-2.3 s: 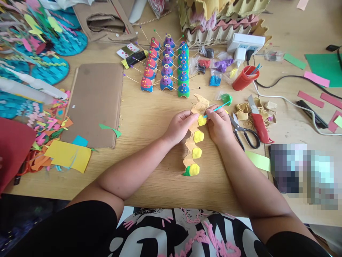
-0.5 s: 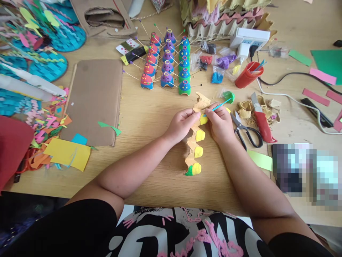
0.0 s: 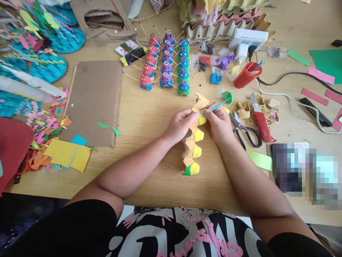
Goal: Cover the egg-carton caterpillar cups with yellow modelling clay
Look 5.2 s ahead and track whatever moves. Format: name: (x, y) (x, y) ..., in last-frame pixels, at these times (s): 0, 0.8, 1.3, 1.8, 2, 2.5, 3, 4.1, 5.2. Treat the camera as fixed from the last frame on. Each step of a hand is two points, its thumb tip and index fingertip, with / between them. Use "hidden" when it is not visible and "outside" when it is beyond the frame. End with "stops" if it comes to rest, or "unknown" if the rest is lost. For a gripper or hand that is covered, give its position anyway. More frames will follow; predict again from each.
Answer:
right hand: (202, 108)/(208, 112) (201, 109)/(208, 113) (207, 104)/(212, 112) (202, 108)/(209, 113) (202, 108)/(209, 113) (204, 106)/(210, 112) (204, 108)/(210, 113) (203, 109)/(207, 113) (199, 108)/(204, 119)

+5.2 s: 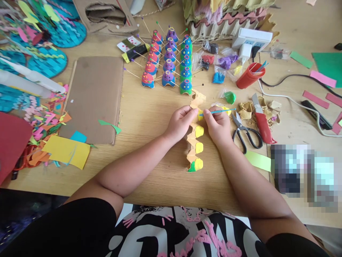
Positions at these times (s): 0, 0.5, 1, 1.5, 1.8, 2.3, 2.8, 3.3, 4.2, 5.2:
right hand: (202, 108)/(206, 119) (202, 108)/(205, 119) (203, 108)/(205, 119) (212, 108)/(211, 121) (206, 110)/(208, 121) (204, 110)/(207, 121) (199, 111)/(206, 120) (199, 111)/(205, 120) (203, 112)/(206, 121) (203, 112)/(206, 120)

